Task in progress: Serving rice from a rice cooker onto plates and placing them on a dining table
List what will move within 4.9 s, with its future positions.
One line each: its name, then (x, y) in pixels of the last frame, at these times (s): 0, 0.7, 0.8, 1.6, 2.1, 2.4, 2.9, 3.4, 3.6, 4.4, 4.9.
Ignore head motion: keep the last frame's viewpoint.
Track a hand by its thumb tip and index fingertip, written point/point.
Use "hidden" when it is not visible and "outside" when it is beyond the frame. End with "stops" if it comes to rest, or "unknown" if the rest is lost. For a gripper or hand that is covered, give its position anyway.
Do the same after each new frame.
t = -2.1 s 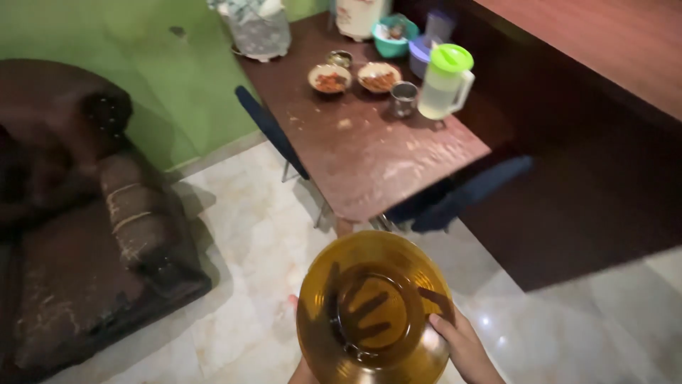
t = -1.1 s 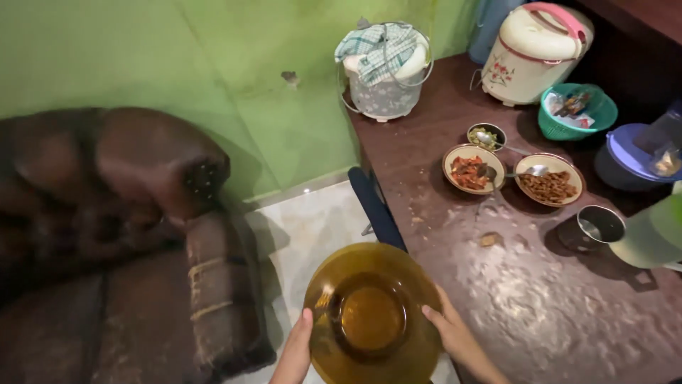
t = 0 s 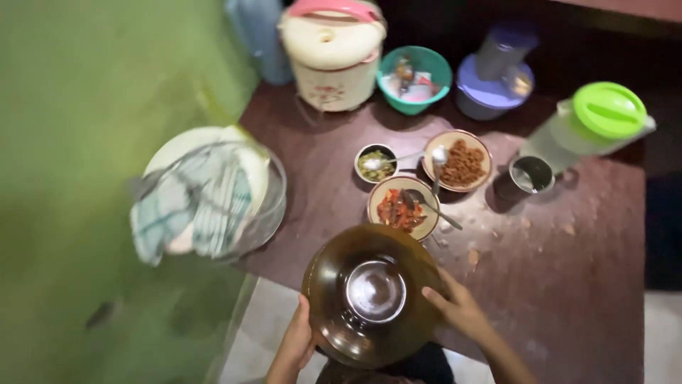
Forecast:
amber glass plate: (374, 292) (451, 314) (475, 316) (566, 249) (588, 236) stops
amber glass plate: (372, 298) (358, 297) (367, 297) (414, 295) (445, 294) (439, 304) (436, 290) (437, 281) stops
green rice paddle: (222, 115) (222, 115) (222, 115) (222, 115) (222, 115) (222, 115) (222, 115) (222, 115) (222, 115) (243, 96) (297, 113)
green and white checkered cloth: (190, 205) (190, 205) (190, 205) (190, 205) (190, 205) (190, 205) (190, 205) (190, 205) (190, 205) (190, 205) (204, 206)
left hand: (300, 294)/(324, 284) (318, 261)/(322, 276) (326, 261)/(340, 271) unknown
right hand: (424, 288)/(424, 263) (498, 349)/(503, 332) (515, 351)/(522, 339) (584, 281)/(598, 281) (583, 284)/(584, 289) (497, 300)/(487, 295) (477, 291)/(477, 283) (500, 238)/(505, 237) (448, 199)/(448, 197) (240, 120)/(242, 123) (290, 130)/(289, 127)

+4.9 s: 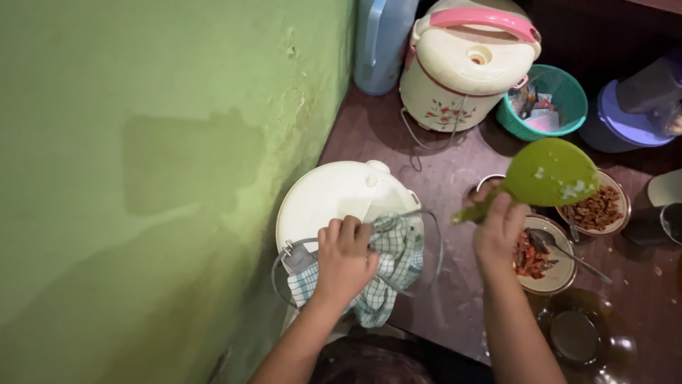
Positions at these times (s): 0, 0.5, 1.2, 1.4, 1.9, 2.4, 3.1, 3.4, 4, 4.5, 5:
green rice paddle: (538, 179) (512, 191) (402, 139) (400, 136) (363, 147) (465, 184) (400, 312) (400, 294) (441, 197) (449, 163) (471, 122)
green and white checkered cloth: (375, 267) (374, 265) (374, 265) (374, 265) (365, 258) (372, 231) (374, 168) (360, 159) (358, 172) (320, 177) (320, 177)
grey power cord: (410, 215) (410, 215) (410, 215) (410, 215) (339, 229) (379, 199) (386, 188) (375, 182) (381, 189) (413, 184) (419, 119)
grey rice cooker with white lid: (347, 226) (347, 226) (347, 226) (347, 226) (347, 225) (395, 215) (377, 220) (371, 218) (362, 219) (375, 218) (375, 218)
left hand: (366, 252)/(367, 234) (358, 243)/(349, 187) (363, 233)/(365, 191) (371, 238)/(349, 203) (366, 294)/(312, 254) (350, 239)/(332, 176) (363, 163)/(352, 141) (375, 211)/(363, 185) (378, 195)/(351, 154) (423, 268)/(405, 232) (384, 177)/(358, 153)
right hand: (510, 192)/(492, 183) (493, 211)/(480, 204) (408, 169)/(409, 156) (402, 164)/(402, 153) (357, 162)/(368, 160) (460, 199)/(461, 191) (395, 308)/(390, 303) (387, 295)/(379, 283) (418, 205)/(407, 206) (402, 202)/(420, 200) (461, 149)/(467, 138)

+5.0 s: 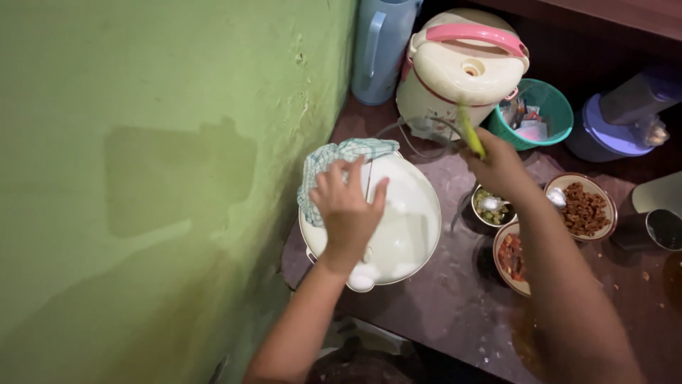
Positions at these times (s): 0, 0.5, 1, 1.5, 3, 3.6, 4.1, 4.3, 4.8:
green rice paddle: (470, 133) (369, 156) (297, 256) (302, 243) (545, 257) (579, 243) (565, 111) (524, 53) (474, 54)
green and white checkered cloth: (336, 165) (337, 178) (341, 174) (346, 180) (383, 183) (512, 221) (506, 85) (497, 41) (484, 47)
grey power cord: (421, 130) (335, 136) (317, 173) (322, 171) (310, 193) stops
left hand: (388, 185)/(362, 161) (397, 218)/(372, 203) (409, 230)/(394, 234) (406, 237)/(389, 235) (354, 191)/(355, 198) (474, 202)/(475, 211) (435, 158)/(432, 135) (402, 158)/(401, 142) (373, 175)/(376, 164)
right hand: (461, 159)/(467, 149) (360, 137)/(369, 137) (290, 234)/(291, 238) (302, 231)/(295, 228) (502, 249)/(495, 248) (538, 226)/(514, 214) (499, 118)/(517, 102) (487, 60)/(499, 70) (473, 67)/(478, 72)

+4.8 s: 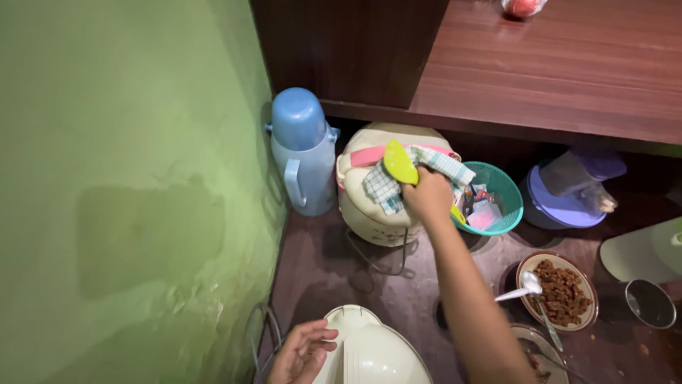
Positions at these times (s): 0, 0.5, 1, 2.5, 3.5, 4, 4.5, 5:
green rice paddle: (404, 167) (451, 253) outside (365, 228) outside (520, 347) (449, 350) (362, 345)
green and white checkered cloth: (410, 177) (411, 236) stops
left hand: (322, 352)/(325, 326) outside outside outside outside outside outside outside
right hand: (406, 183)/(413, 183) (432, 269)/(424, 264) outside (369, 263)/(376, 249) outside (446, 308)/(471, 294) outside (387, 369)/(381, 338)

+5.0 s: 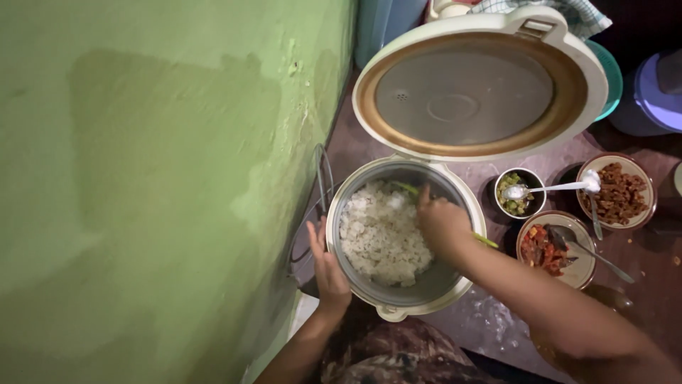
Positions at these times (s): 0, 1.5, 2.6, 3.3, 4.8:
green rice paddle: (410, 192) (393, 226) (414, 190) (398, 220) (404, 251)
left hand: (328, 255)/(308, 223) (327, 255)/(308, 223) (324, 254)/(311, 225) (321, 255)/(313, 228) (315, 260)/(309, 235)
right hand: (430, 214)/(430, 189) (420, 237)/(406, 222) (432, 215)/(435, 201) (420, 243)/(417, 235) (415, 242)/(418, 247)

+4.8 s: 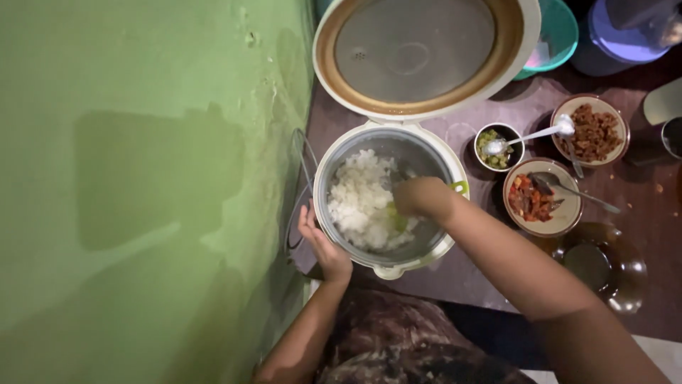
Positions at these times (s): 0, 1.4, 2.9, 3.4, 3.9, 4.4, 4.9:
green rice paddle: (399, 217) (368, 170) (397, 197) (349, 200) (344, 197) (387, 203) (364, 180)
right hand: (408, 205)/(412, 210) (392, 184)/(396, 187) (424, 217)/(426, 217) (370, 203)/(372, 203) (376, 199)/(381, 200) (399, 192)/(403, 195) (381, 176)/(380, 181)

